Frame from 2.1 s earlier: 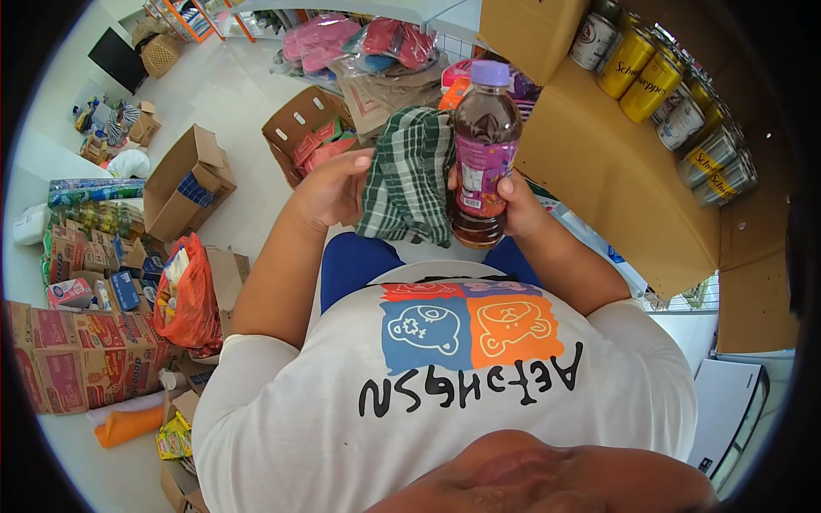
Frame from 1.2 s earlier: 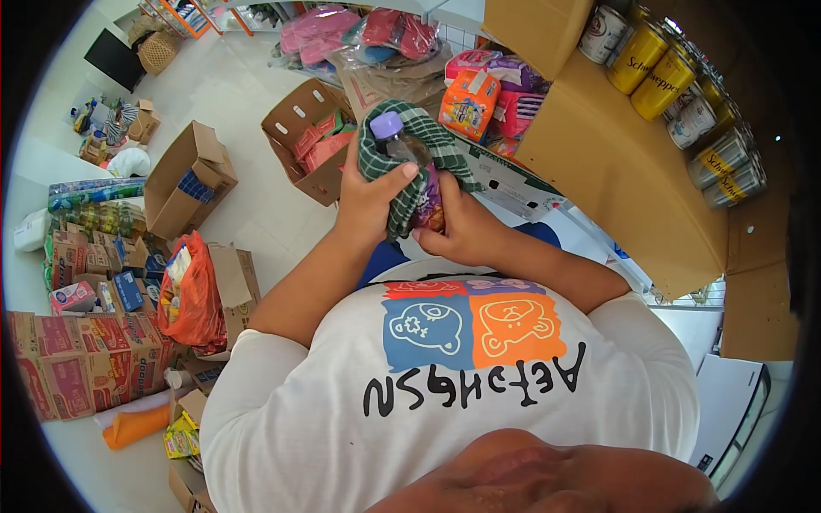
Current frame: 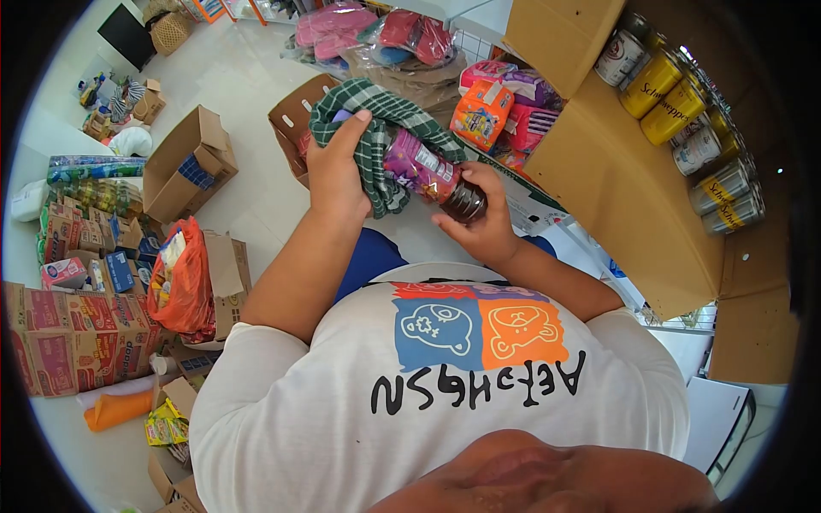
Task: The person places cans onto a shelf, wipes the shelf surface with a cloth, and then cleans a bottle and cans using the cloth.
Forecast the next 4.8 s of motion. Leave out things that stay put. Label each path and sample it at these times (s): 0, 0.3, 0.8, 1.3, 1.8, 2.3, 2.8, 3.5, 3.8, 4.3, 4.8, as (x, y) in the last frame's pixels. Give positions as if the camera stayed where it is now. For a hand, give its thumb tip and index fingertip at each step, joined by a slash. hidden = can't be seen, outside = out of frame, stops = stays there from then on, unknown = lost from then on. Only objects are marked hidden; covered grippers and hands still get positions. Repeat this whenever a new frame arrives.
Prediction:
purple-capped juice bottle: (413, 163) (407, 166) (396, 169) (366, 154) (295, 156) (298, 159) (332, 157) (404, 177) (420, 131) (393, 187) (377, 198)
green plaid cloth: (375, 135) (369, 131) (363, 128) (346, 120) (315, 163) (329, 179) (348, 185) (376, 197) (377, 194) (346, 191) (360, 198)
left hand: (367, 112)/(360, 97) (357, 116)/(357, 92) (349, 119)/(346, 98) (343, 122)/(324, 98) (300, 155)/(289, 137) (329, 174)/(309, 151) (364, 181)/(341, 144) (409, 224)/(400, 158) (349, 158)/(367, 139) (341, 158)/(350, 149) (360, 162)/(377, 164)
right hand: (440, 216)/(464, 167) (452, 196)/(443, 165) (442, 177)/(415, 177) (380, 209)/(396, 157) (351, 207)/(355, 163) (355, 204)/(353, 170) (382, 200)/(381, 160) (396, 119)/(396, 116) (514, 88)/(500, 104) (406, 233)/(428, 227) (377, 271)/(397, 251)

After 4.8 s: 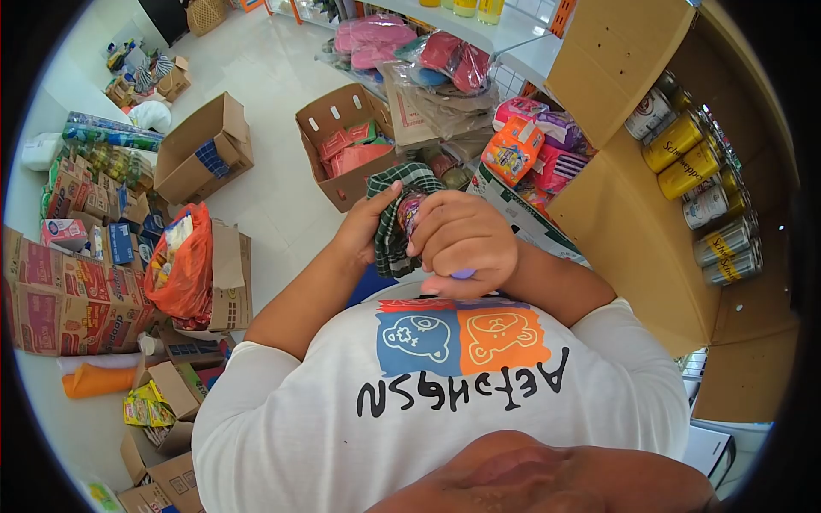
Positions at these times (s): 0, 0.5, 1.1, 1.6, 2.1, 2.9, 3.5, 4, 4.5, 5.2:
purple-capped juice bottle: (416, 218) (412, 265) (389, 243) (418, 237) (434, 233) (498, 11) (498, 3) stops
green plaid cloth: (395, 215) (383, 197) (416, 182) (472, 202) (460, 185) (384, 226) (385, 225) (490, 185) (562, 158) (566, 149)
left hand: (401, 180)/(415, 185) (399, 186)/(397, 188) (410, 173)/(422, 178) (432, 178)/(441, 183) (434, 170)/(443, 173) (359, 190)/(378, 192) (365, 192)/(382, 193) (516, 157)/(511, 122) (613, 149)/(590, 81) (614, 131)/(589, 118)
right hand: (419, 289)/(442, 273) (389, 277)/(411, 266) (401, 243)/(424, 235) (456, 242)/(480, 235) (470, 228)/(488, 224) outside outside (749, 316)/(763, 330) (738, 327)/(758, 342) (728, 333)/(736, 322)

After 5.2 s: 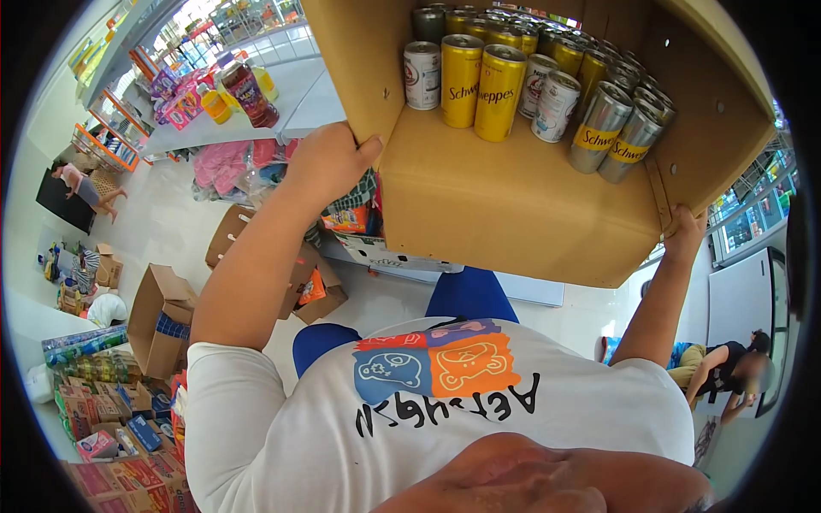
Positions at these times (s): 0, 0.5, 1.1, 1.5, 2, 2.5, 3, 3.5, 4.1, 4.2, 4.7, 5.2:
green plaid cloth: (349, 195) (311, 223) (300, 230) (319, 330) hidden hidden hidden (346, 312) (325, 281) (318, 272) (280, 230) (243, 221)
large cardboard box of cans: (516, 156) (495, 170) (486, 179) (400, 153) stops
yellow Schweppes can: (498, 94) (498, 94) (498, 94) (498, 94) (498, 94) (498, 94) (498, 94) (498, 94) (498, 94) (382, 84) (388, 86) (390, 92)
left hand: (379, 140)/(359, 143) (328, 160)/(311, 162) (301, 178)/(283, 175) (303, 287)/(312, 285) (381, 327)/(385, 337) (395, 319)/(393, 327) (394, 325)/(389, 331) (361, 292)/(355, 296) (310, 261)/(324, 261) (292, 251)/(309, 247) (248, 234)/(271, 215) (250, 223)/(228, 206)
right hand: (679, 204)/(683, 185) (677, 211)/(681, 189) (674, 219)/(686, 192) (611, 241)/(663, 226) (407, 191)/(394, 164) (379, 188)/(394, 172) (371, 189)/(393, 174) (378, 197)/(389, 176) (392, 139)/(402, 84) (392, 121)/(417, 64) (380, 114)/(410, 79) (380, 119)/(416, 87)

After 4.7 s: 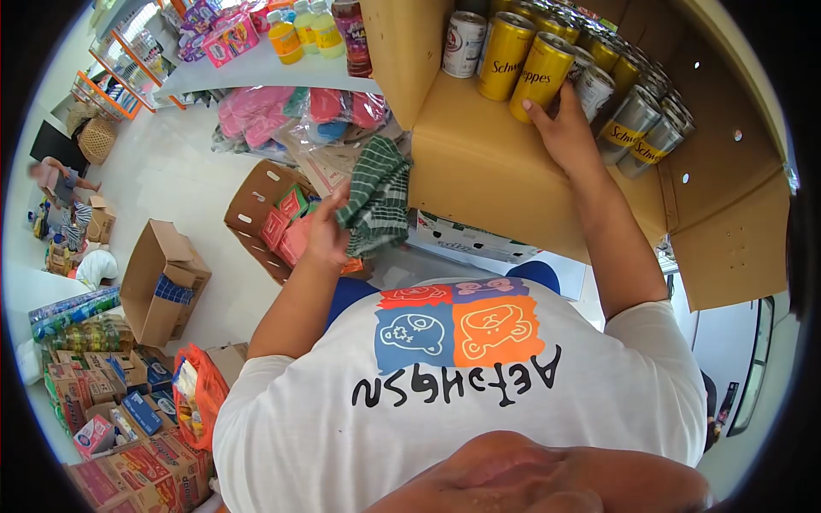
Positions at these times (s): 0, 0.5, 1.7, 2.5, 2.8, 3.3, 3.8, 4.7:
green plaid cloth: (377, 195) (346, 179) (464, 165) (468, 156) (464, 183) (468, 164) (460, 169) (510, 173)
yellow Schweppes can: (540, 78) (546, 85) (492, 208) (511, 213) (605, 171) (524, 245) (525, 244) (548, 154)
left hand: (339, 195)/(363, 176) (358, 182)/(325, 158) (485, 215)/(456, 161) (483, 211)/(461, 148) (432, 169)/(441, 148) (466, 205)/(472, 176) (468, 210)/(467, 182) (475, 213)/(487, 170)
right hand: (524, 101)/(548, 76) (529, 107)/(558, 87) (510, 240)/(495, 205) (558, 194)/(488, 223) (643, 205)/(586, 130) (504, 242)/(525, 198) (495, 260)/(525, 197) (547, 165)/(499, 151)

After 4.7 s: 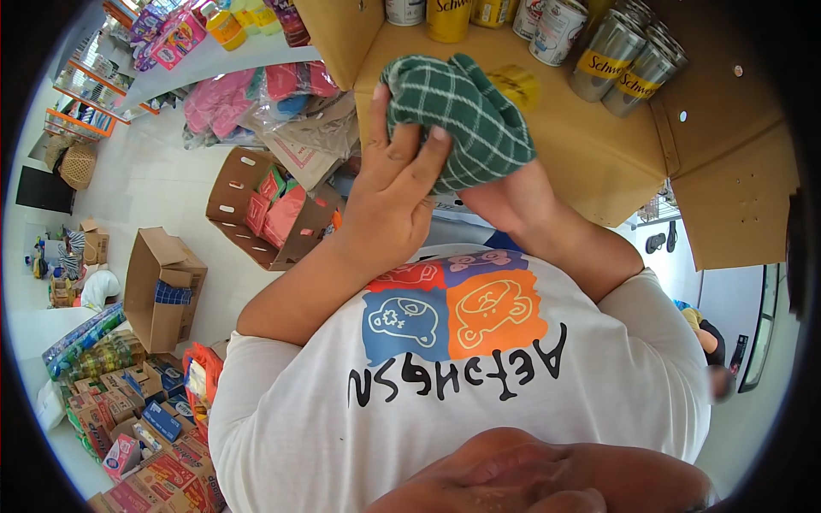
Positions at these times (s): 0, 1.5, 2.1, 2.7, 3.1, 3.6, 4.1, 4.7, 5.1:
green plaid cloth: (459, 118) (453, 140) (414, 201) (401, 180) (460, 127) (495, 91) (462, 160) (472, 128) (436, 174)
yellow Schweppes can: (511, 92) (399, 211) (381, 143) (377, 120) (434, 204) (404, 143) (431, 161) (357, 142) (324, 150)
left hand: (424, 171)/(426, 118) (434, 260)/(398, 123) (329, 123)/(376, 113) (327, 120)/(395, 106) (400, 150)/(431, 142) (361, 134)/(410, 117) (435, 183)/(438, 128) (372, 167)/(362, 103) (369, 167)/(305, 94)
right hand: (505, 102)/(446, 95) (468, 184)/(438, 121) (429, 274)/(400, 238) (424, 246)/(401, 222) (422, 190)/(442, 148) (481, 114)/(504, 64) (414, 213)/(451, 151) (457, 152)/(474, 100) (428, 156)/(403, 148)

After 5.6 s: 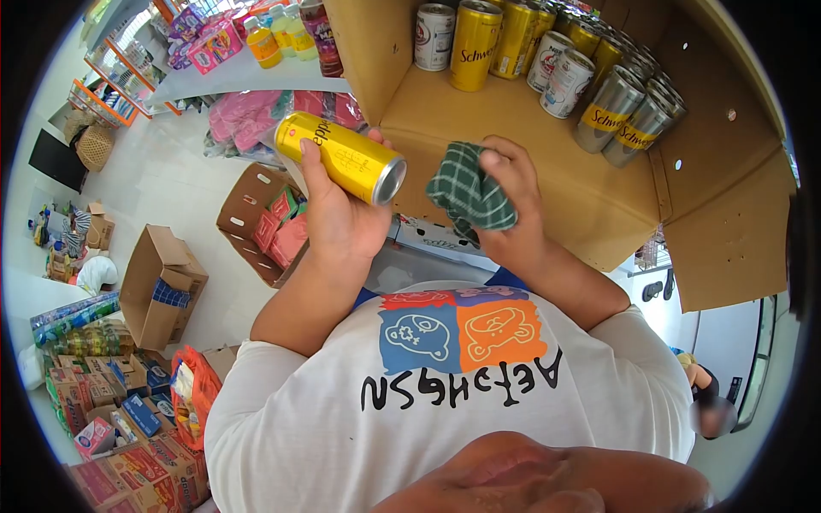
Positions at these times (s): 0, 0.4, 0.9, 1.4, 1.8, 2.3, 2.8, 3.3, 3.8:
green plaid cloth: (470, 190) (433, 205) (503, 164) (460, 208) (528, 170) (509, 127) (527, 119) stops
yellow Schweppes can: (341, 158) (354, 165) (356, 167) (443, 171) (436, 196) (415, 194) (268, 50) (297, 43) (310, 36)
left hand: (300, 143)/(344, 127) (318, 146)/(363, 136) (329, 150)/(360, 141) (404, 206)/(439, 150) (455, 238)/(427, 169) (429, 228)/(396, 160) (278, 49)/(249, 47) (304, 48)/(271, 36) (502, 73)/(463, 4)
right hand: (454, 208)/(469, 157) (434, 228)/(410, 198) (470, 198)/(473, 158) (422, 266)/(431, 232) (519, 193)/(527, 133) (486, 175)/(495, 128) (508, 136)/(523, 106) (508, 143)/(524, 105) (512, 155)/(518, 103)

